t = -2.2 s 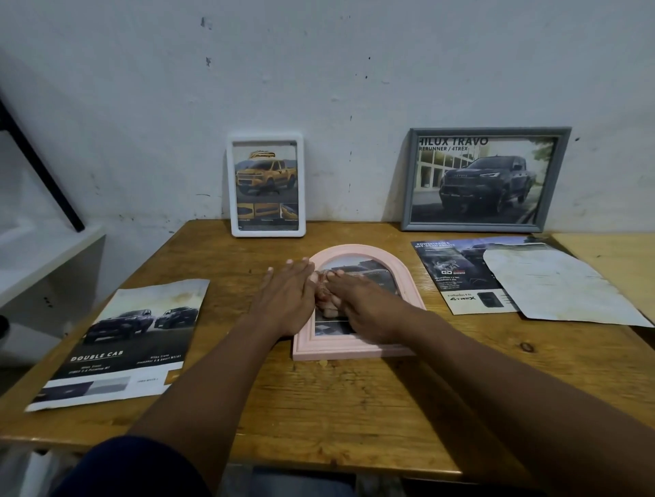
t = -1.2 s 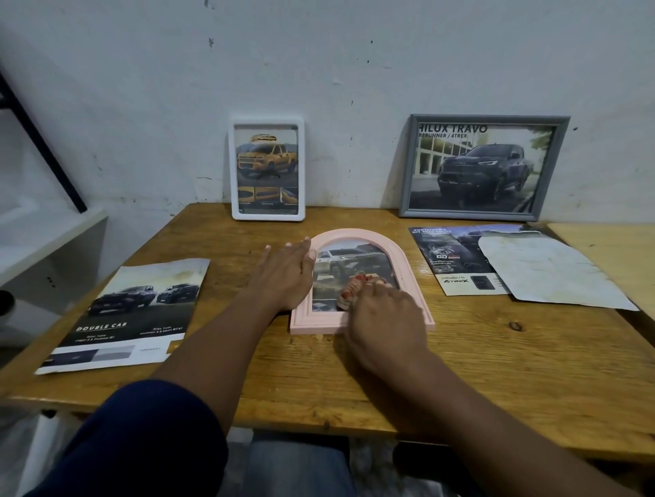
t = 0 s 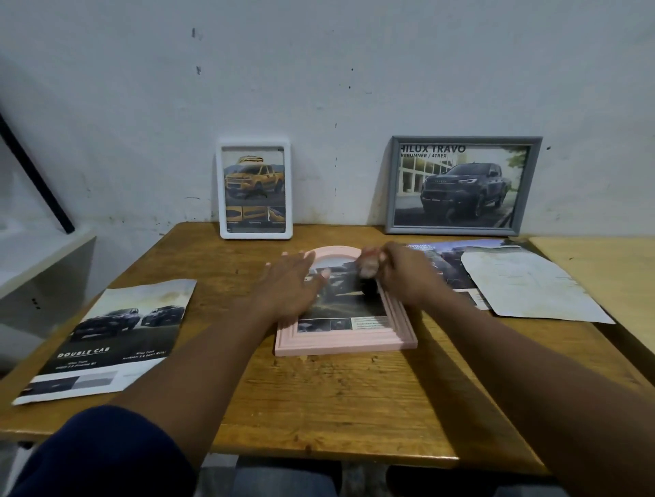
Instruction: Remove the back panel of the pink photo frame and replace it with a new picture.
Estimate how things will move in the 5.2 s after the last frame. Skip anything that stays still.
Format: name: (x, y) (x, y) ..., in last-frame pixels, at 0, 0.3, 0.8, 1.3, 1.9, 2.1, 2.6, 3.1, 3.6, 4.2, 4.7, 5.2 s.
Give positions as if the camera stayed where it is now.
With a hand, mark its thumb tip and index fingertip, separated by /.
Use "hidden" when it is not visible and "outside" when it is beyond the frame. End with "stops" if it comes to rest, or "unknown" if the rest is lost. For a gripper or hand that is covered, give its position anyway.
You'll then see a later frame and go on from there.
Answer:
pink arched photo frame: (343, 298) (341, 299) (347, 298) (338, 303) (340, 297) (339, 295) (349, 293) (344, 301) (345, 301) (337, 287) (337, 217) (351, 205)
red checked cloth: (369, 265) (363, 294) (308, 335) (344, 342) (315, 285) (329, 271) (350, 270) (358, 279) (467, 346) (436, 352) stops
left hand: (325, 272)/(315, 252) (331, 282)/(322, 262) (324, 263)/(319, 259) (346, 338)/(342, 302) (302, 267)/(288, 253) (319, 250)/(304, 237) (344, 228)/(332, 214) (320, 273)/(300, 254) (313, 294)/(302, 278) (299, 294)/(283, 291) (289, 222)/(270, 203) (305, 237)/(291, 198)
right hand: (379, 261)/(377, 260) (372, 293)/(374, 270) (305, 348)/(308, 310) (367, 291)/(370, 273) (364, 291)/(371, 271) (363, 290)/(371, 269) (376, 264)/(372, 247) (383, 285)/(378, 280) (450, 335)/(454, 330) (379, 282)/(393, 272) (389, 228)/(394, 210) (390, 239)/(402, 213)

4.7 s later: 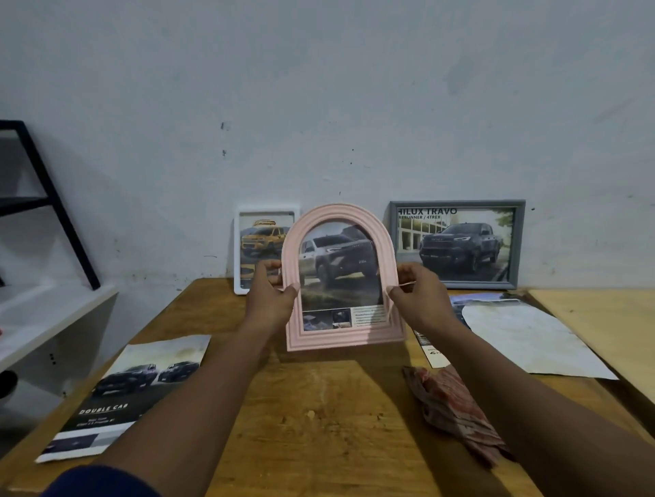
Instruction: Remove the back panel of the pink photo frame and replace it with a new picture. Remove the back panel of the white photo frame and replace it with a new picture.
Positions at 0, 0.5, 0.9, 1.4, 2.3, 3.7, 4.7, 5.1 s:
pink arched photo frame: (341, 279) (353, 268) (351, 262) (348, 240) stops
white photo frame: (262, 249) (262, 249) (262, 249) (262, 249) (262, 249) (258, 258) (368, 330) (319, 350)
brown back panel with stand: hidden hidden hidden hidden hidden hidden (362, 327) (319, 350)
left hand: (298, 282)/(281, 265) (312, 294)/(300, 259) (318, 293)/(299, 261) (323, 265)/(303, 236) (300, 268)/(282, 240) (230, 276)/(225, 265) (339, 279)/(343, 303) (290, 304)/(289, 312)
right hand: (389, 286)/(393, 270) (390, 296)/(400, 271) (383, 288)/(395, 266) (375, 266)/(382, 247) (338, 259)/(340, 242) (283, 261)/(294, 252) (376, 274)/(380, 295) (345, 321)/(348, 322)

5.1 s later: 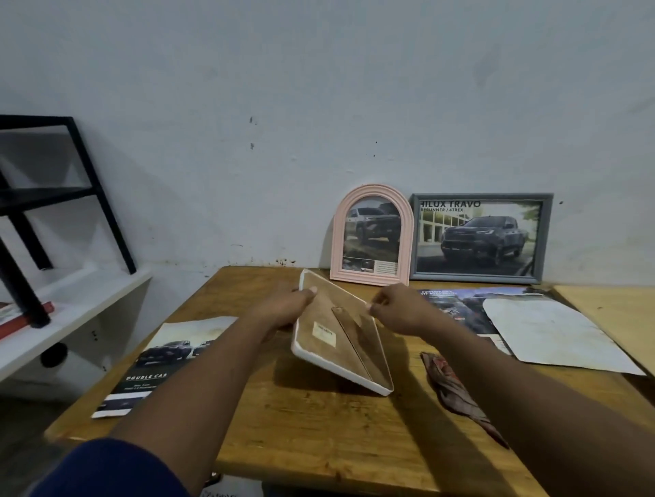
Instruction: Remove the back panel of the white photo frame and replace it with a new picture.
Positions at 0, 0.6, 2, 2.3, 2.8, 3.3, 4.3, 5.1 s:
red checked cloth: (453, 389) (453, 389) (453, 389) (453, 389) (453, 389) (453, 389) (453, 389) (493, 408)
white photo frame: (341, 333) (354, 355) stops
brown back panel with stand: (341, 333) (354, 353) (356, 351) (356, 350) (350, 341) (368, 311) (435, 320) (441, 325)
left hand: (315, 288)/(312, 297) (327, 327)/(321, 337) (333, 317)/(311, 303) (334, 316)/(312, 298) (325, 317)/(306, 293) (335, 297)/(325, 281) (425, 335)/(410, 324) (380, 344)/(368, 324)
right hand: (367, 306)/(369, 308) (384, 342)/(389, 336) (368, 293)/(375, 294) (371, 293)/(371, 298) (376, 289)/(378, 289) (392, 274)/(398, 264) (459, 334)/(455, 330) (448, 386)/(443, 365)

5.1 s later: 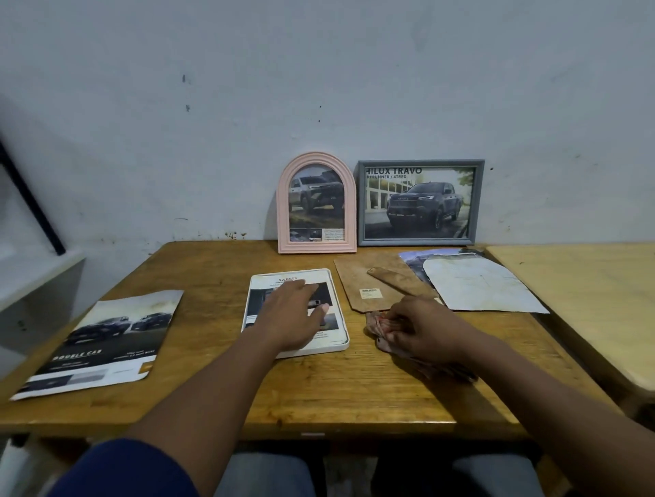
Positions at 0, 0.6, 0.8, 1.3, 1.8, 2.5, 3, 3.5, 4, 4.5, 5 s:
red checked cloth: (422, 348) (423, 333) stops
truck picture with Safety page: (295, 310) (289, 307) (288, 307) (288, 308) (286, 307) (286, 307) (322, 268) (476, 265) (466, 280) stops
left hand: (325, 304)/(316, 287) (279, 301)/(265, 283) (279, 300)/(265, 283) (279, 298)/(266, 281) (278, 295)/(266, 279) (278, 295)/(267, 280) (300, 274)/(290, 252) (447, 276)/(436, 254) (457, 286)/(446, 273) (359, 270)/(351, 252) (260, 301)/(249, 286)
right hand: (385, 334)/(383, 318) (311, 306)/(318, 275) (310, 308)/(315, 274) (300, 307)/(315, 273) (303, 301)/(303, 259) (312, 296)/(308, 265) (362, 239)/(352, 229) (504, 233)/(494, 227) (462, 281)/(462, 278) (375, 258)/(370, 248) (302, 294)/(303, 282)

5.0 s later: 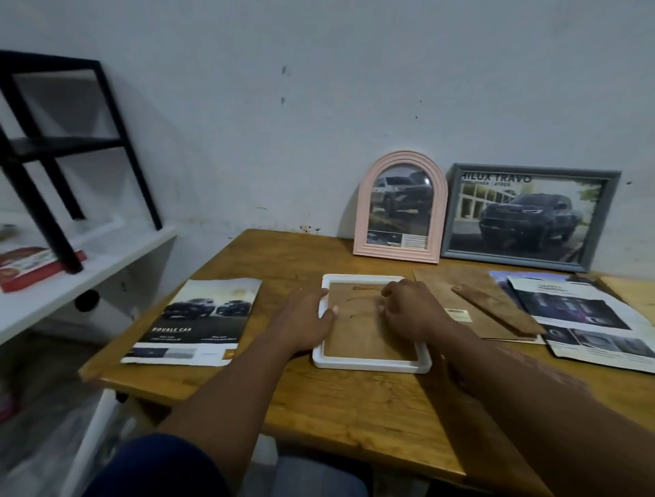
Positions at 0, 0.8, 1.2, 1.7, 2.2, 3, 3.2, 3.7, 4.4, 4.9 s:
brown back panel with stand: (477, 305) (477, 305) (477, 305) (477, 305) (477, 305) (477, 305) (477, 305) (466, 304) (386, 316) (371, 317)
Double Cab truck picture: (199, 320) (224, 319) (222, 317) (329, 283) (363, 317) (363, 319) (367, 320) (374, 319) (330, 339) hidden
left hand: (337, 305)/(325, 287) (192, 315)/(179, 299) (187, 312)/(179, 300) (296, 277)/(293, 260) (336, 310)/(333, 303) (343, 299)/(338, 287) (351, 291)/(346, 281) (360, 289)/(353, 279) (335, 278)/(339, 270) (337, 299)/(343, 286)
right hand: (381, 304)/(381, 290) (213, 323)/(234, 284) (213, 325)/(230, 286) (338, 284)/(344, 252) (378, 315)/(380, 300) (385, 294)/(386, 283) (437, 284)/(449, 266) (471, 299)/(479, 290) (390, 306)/(397, 297) (376, 311)/(392, 302)

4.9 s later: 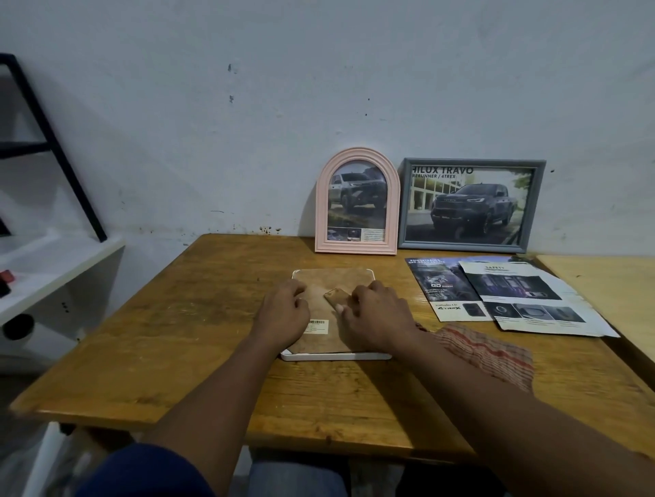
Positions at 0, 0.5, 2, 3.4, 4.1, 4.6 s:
red checked cloth: (486, 356) (486, 356) (486, 356) (486, 356) (455, 368) (461, 341)
white photo frame: (335, 315) (336, 315) (337, 316) (337, 304) (348, 315) (346, 313)
left hand: (300, 297)/(305, 284) (317, 296)/(310, 279) (316, 296)/(310, 277) (310, 277)/(310, 294) (332, 301)/(316, 280) (315, 296)/(301, 276)
right hand: (339, 305)/(353, 295) (340, 290)/(350, 286) (360, 285)/(376, 282) (364, 294)/(370, 280) (408, 323)/(420, 301) (446, 313)/(431, 302)

